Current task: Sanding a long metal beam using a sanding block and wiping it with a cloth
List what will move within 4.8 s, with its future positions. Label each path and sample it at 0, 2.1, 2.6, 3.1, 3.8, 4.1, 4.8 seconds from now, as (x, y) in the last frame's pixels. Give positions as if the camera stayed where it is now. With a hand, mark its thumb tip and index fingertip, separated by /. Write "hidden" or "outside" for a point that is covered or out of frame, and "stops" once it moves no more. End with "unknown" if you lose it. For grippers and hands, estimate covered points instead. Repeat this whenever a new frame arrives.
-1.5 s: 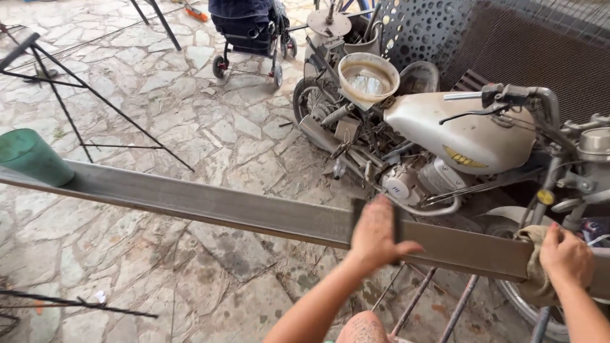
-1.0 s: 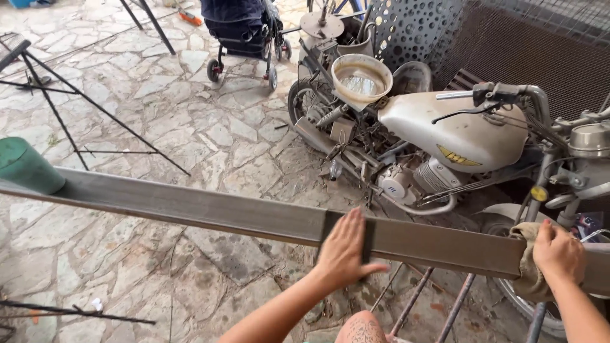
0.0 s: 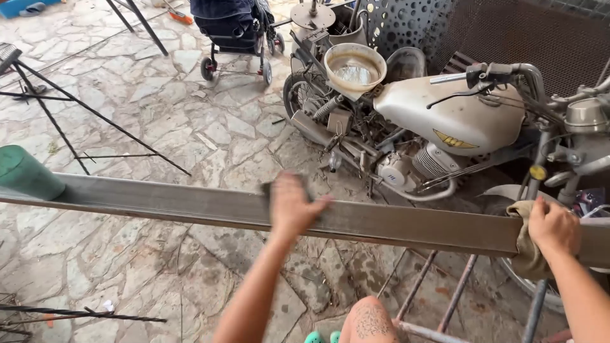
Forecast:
dark sanding block: (285, 199) (244, 207) (295, 225) (314, 213) (264, 202) (316, 217) (346, 211)
left hand: (343, 204)/(307, 190) (291, 215)/(253, 184) (331, 233)/(298, 192) (356, 219)/(311, 186) (327, 205)/(288, 180) (366, 236)/(329, 193) (388, 227)/(366, 193)

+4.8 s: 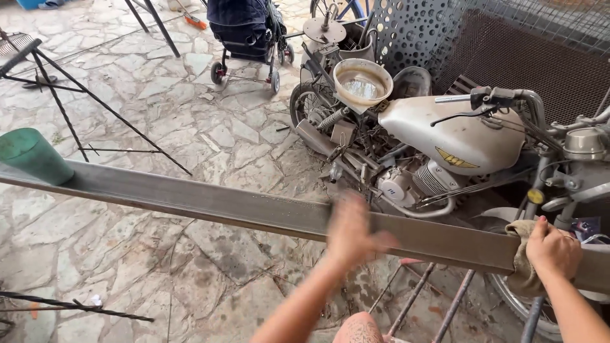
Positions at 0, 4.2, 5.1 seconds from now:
dark sanding block: (349, 219) (214, 199) (270, 197)
left hand: (389, 237)/(369, 203) (253, 191)/(213, 175) (315, 194)/(275, 174)
right hand: (542, 218)/(538, 234) (536, 206)/(525, 217) (536, 207)/(530, 223)

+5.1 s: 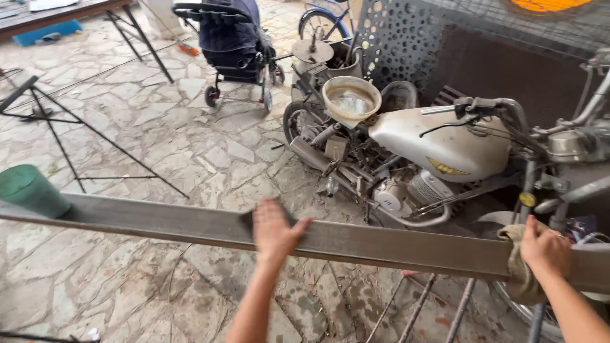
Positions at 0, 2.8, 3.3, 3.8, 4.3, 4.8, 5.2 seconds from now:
dark sanding block: (268, 222) (273, 249) (220, 212) (189, 219) (128, 218) (94, 219) (104, 214)
olive-brown cloth: (521, 261) hidden hidden outside outside (1, 192) (1, 191)
right hand: (533, 215)/(529, 231) (246, 257)/(259, 226) (180, 217)/(223, 192) (157, 236)/(187, 197) (98, 232)/(130, 196) (67, 236)/(103, 198) (76, 223)/(109, 189)

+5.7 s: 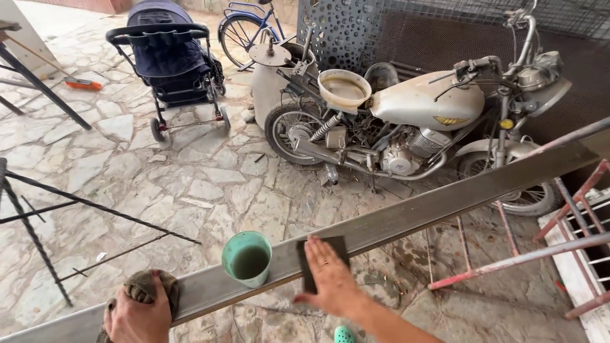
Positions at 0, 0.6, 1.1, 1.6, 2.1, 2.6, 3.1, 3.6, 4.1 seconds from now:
dark sanding block: (322, 261) (404, 220) (400, 218) (463, 196) (498, 190) (516, 180) (544, 175) (532, 171) (499, 180)
olive-brown cloth: (148, 293) (147, 299) (223, 303) (308, 308) (317, 237) (317, 235) (312, 239) (311, 238) (318, 233)
right hand: (287, 300)/(306, 242) (368, 223)/(397, 199) (360, 235)/(386, 202) (427, 200)/(454, 178) (461, 192)/(487, 173) (483, 177)/(507, 165) (515, 170)/(537, 162) (502, 163)/(527, 157) (468, 181)/(491, 163)

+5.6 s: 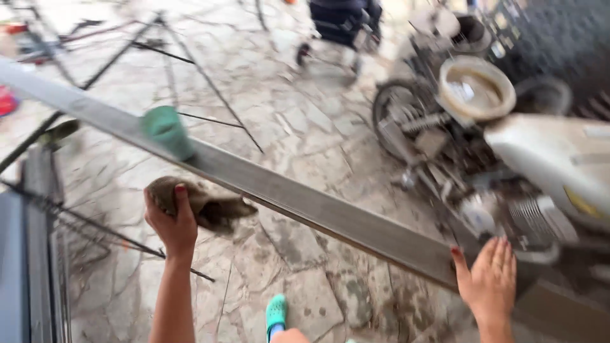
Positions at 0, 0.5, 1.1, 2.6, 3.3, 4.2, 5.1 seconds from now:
dark sanding block: (488, 269) (481, 260) (466, 260) (526, 284) (475, 279) (508, 278) (441, 239)
olive-brown cloth: (198, 203) (241, 181) (235, 177) (270, 190) stops
left hand: (179, 188)/(154, 185) (232, 141)/(210, 123) (255, 157)/(227, 140) (299, 175)/(283, 166) stops
right hand: (454, 255)/(497, 240) (452, 249)/(493, 241) (434, 239)/(481, 237) (464, 274)/(519, 251) (435, 283)/(471, 241) (467, 267)/(513, 241) (396, 232)/(439, 207)

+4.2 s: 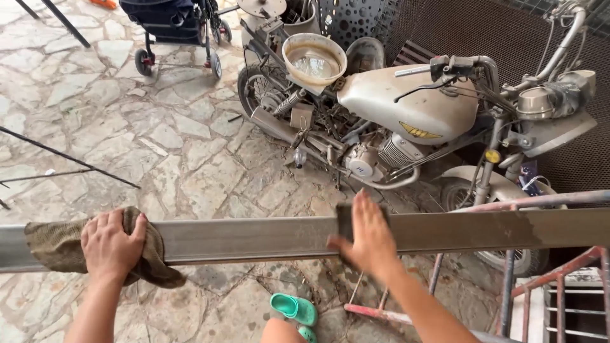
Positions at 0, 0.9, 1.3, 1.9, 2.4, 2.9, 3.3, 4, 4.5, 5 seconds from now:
dark sanding block: (361, 230) (302, 219) (293, 219) (328, 223) (324, 224) (345, 239) (365, 224) (356, 225) (332, 232) (326, 232)
right hand: (327, 237)/(357, 195) (257, 233)/(293, 188) (246, 242)/(286, 195) (292, 237)/(321, 194) (289, 235)/(321, 191) (311, 258)/(333, 205) (329, 236)/(353, 194) (330, 234)/(352, 193) (306, 244)/(324, 203) (292, 244)/(320, 198)

